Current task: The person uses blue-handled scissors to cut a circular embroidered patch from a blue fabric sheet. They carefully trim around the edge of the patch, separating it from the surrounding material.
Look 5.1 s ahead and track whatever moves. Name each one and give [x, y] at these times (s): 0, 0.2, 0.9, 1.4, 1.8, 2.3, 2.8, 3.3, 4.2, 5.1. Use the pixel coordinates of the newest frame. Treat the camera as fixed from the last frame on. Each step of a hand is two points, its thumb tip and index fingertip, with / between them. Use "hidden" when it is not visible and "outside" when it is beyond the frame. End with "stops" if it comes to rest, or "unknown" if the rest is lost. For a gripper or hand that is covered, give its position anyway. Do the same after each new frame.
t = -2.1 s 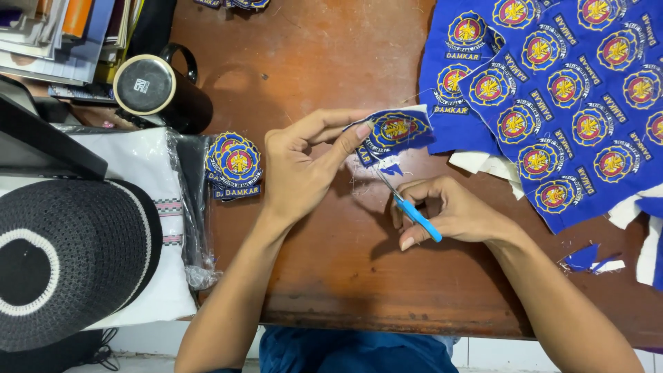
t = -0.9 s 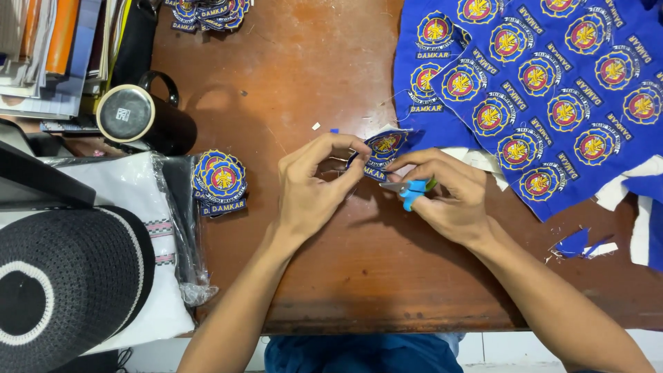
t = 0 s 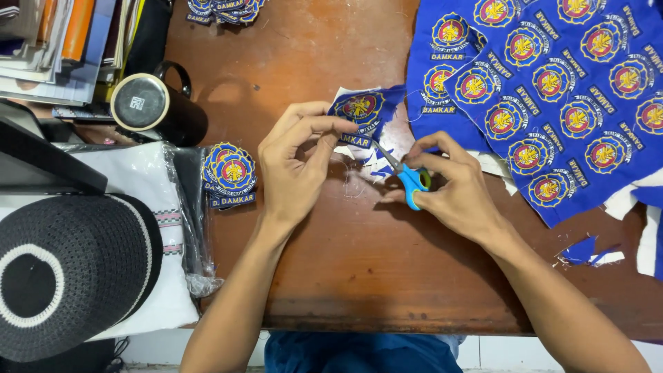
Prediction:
blue-handled scissors: [402, 172] [409, 172] [409, 174] [397, 162] [396, 178] [394, 184] [392, 184] [393, 183] [392, 176] [391, 174]
embroidered patch on blue fabric piece: [363, 112] [347, 105] [394, 156] [388, 142] [361, 119] [366, 121] [365, 118] stops
left hand: [334, 125]/[348, 125] [321, 118]/[334, 109] [395, 161]/[394, 164] [385, 153]/[379, 152] [341, 140]/[352, 118] [343, 146]/[349, 119] [348, 155]/[352, 122] [349, 161]/[352, 123] [339, 158]/[348, 120] [344, 157]/[348, 117]
right hand: [396, 190]/[407, 170] [423, 190]/[432, 160] [409, 178]/[427, 185] [402, 172]/[408, 151] [393, 215]/[394, 168] [401, 226]/[394, 193] [402, 223]/[387, 186] [405, 221]/[392, 182] [400, 195]/[399, 163] [401, 190]/[399, 162]

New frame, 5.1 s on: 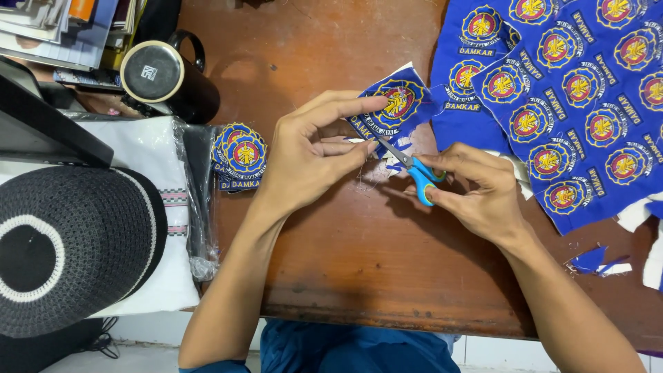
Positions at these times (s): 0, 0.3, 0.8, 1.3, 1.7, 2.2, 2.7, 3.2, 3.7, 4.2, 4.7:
blue-handled scissors: [412, 168] [413, 167] [412, 166] [413, 164] [412, 165] [412, 165] [411, 163] [412, 172] [413, 181] stops
embroidered patch on blue fabric piece: [395, 106] [393, 104] [394, 105] [395, 105] [393, 104] [395, 105] [393, 104] [393, 107] [394, 123] [394, 132] [395, 133]
left hand: [371, 146]/[382, 103] [369, 146]/[381, 101] [372, 145]/[385, 103] [374, 145]/[384, 103] [371, 144]/[381, 100] [374, 144]/[385, 103] [372, 143]/[383, 101] [367, 143]/[383, 107] [357, 155]/[387, 120] [355, 158]/[389, 124] [355, 161]/[391, 125]
right hand: [421, 185]/[422, 156] [420, 184]/[421, 156] [417, 187]/[421, 157] [420, 183]/[422, 154] [418, 187]/[421, 157] [417, 184]/[421, 156] [420, 182]/[422, 157] [416, 208]/[416, 173] [421, 218]/[415, 190] stops

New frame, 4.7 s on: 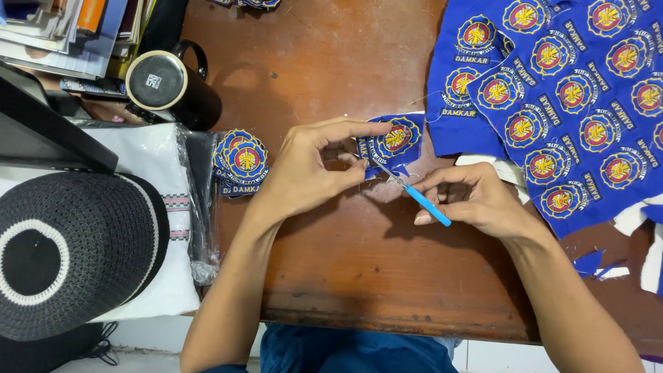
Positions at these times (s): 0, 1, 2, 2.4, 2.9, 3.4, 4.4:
blue-handled scissors: [408, 188] [406, 188] [407, 186] [407, 186] [407, 186] [405, 178] [405, 175]
embroidered patch on blue fabric piece: [393, 139] [393, 140] [394, 138] [394, 138] [394, 135] [391, 119] [388, 105]
left hand: [354, 166]/[388, 131] [354, 167]/[391, 131] [354, 166]/[390, 129] [355, 166]/[388, 129] [358, 162]/[389, 125] [364, 151]/[381, 109] [370, 145]/[374, 100]
right hand: [420, 227]/[412, 196] [419, 227]/[411, 196] [419, 226]/[413, 197] [419, 225]/[412, 196] [419, 225]/[410, 196] [411, 215]/[408, 185] [409, 213]/[406, 180]

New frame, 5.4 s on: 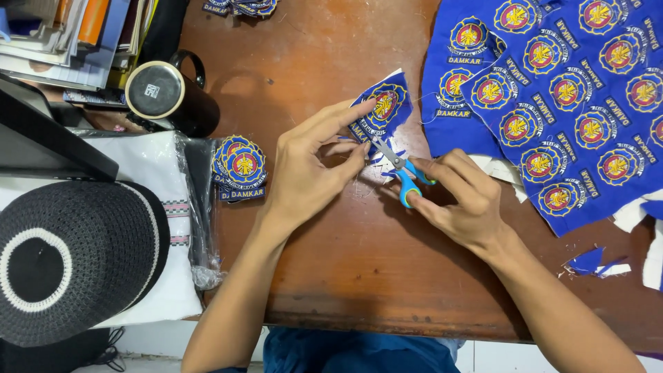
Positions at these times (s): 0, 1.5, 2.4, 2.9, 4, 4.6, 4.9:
blue-handled scissors: [402, 168] [402, 167] [415, 166] [406, 171] [408, 169] [407, 179] [411, 182]
embroidered patch on blue fabric piece: [380, 109] [378, 114] [373, 108] [370, 101] [357, 134] [363, 142] [374, 150]
left hand: [365, 145]/[372, 105] [366, 153]/[372, 109] [356, 135]/[361, 102] [355, 121]/[348, 89] [377, 130]/[368, 131] [381, 139]/[373, 135] [391, 148]/[382, 142]
right hand: [404, 189]/[416, 161] [409, 180]/[414, 157] [410, 183]/[423, 151] [412, 183]/[413, 161] [403, 198]/[402, 175] [405, 211]/[399, 182] [403, 209]/[398, 179]

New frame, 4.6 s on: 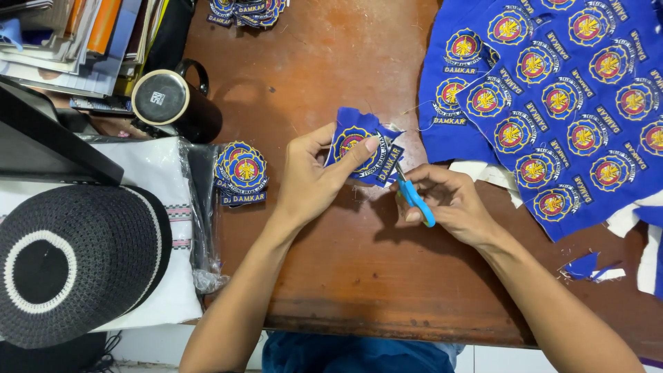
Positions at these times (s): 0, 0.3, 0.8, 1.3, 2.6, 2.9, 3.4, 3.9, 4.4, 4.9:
embroidered patch on blue fabric piece: [363, 148] [373, 156] [376, 160] stops
left hand: [380, 145]/[372, 142] [389, 154]/[381, 148] [388, 155]/[379, 156] [385, 156]/[377, 157] [385, 160]/[379, 157] [386, 161]/[381, 156] [382, 163]/[380, 157] [385, 162]/[382, 154] [382, 164]/[378, 161] [382, 165]/[378, 161]

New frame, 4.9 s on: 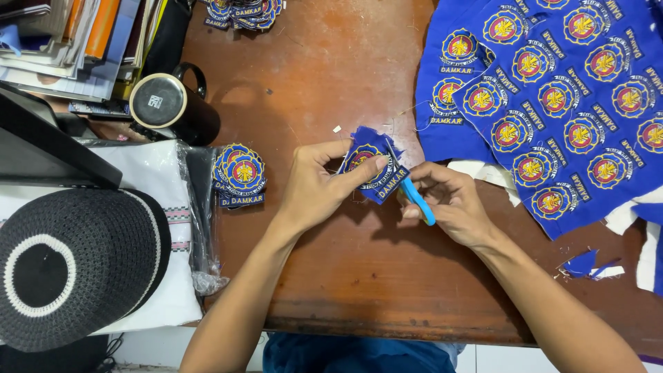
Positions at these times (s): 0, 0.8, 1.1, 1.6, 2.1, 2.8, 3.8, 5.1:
embroidered patch on blue fabric piece: [371, 165] [371, 167] [369, 166] [365, 168] [361, 160] [358, 151] [360, 151] [367, 159]
left hand: [378, 165]/[375, 161] [379, 168]/[375, 168] [378, 168]/[373, 168] [374, 170]/[369, 172] [375, 165]/[373, 161] [377, 154]/[370, 148] [373, 152]/[367, 145] [378, 155]/[372, 153]

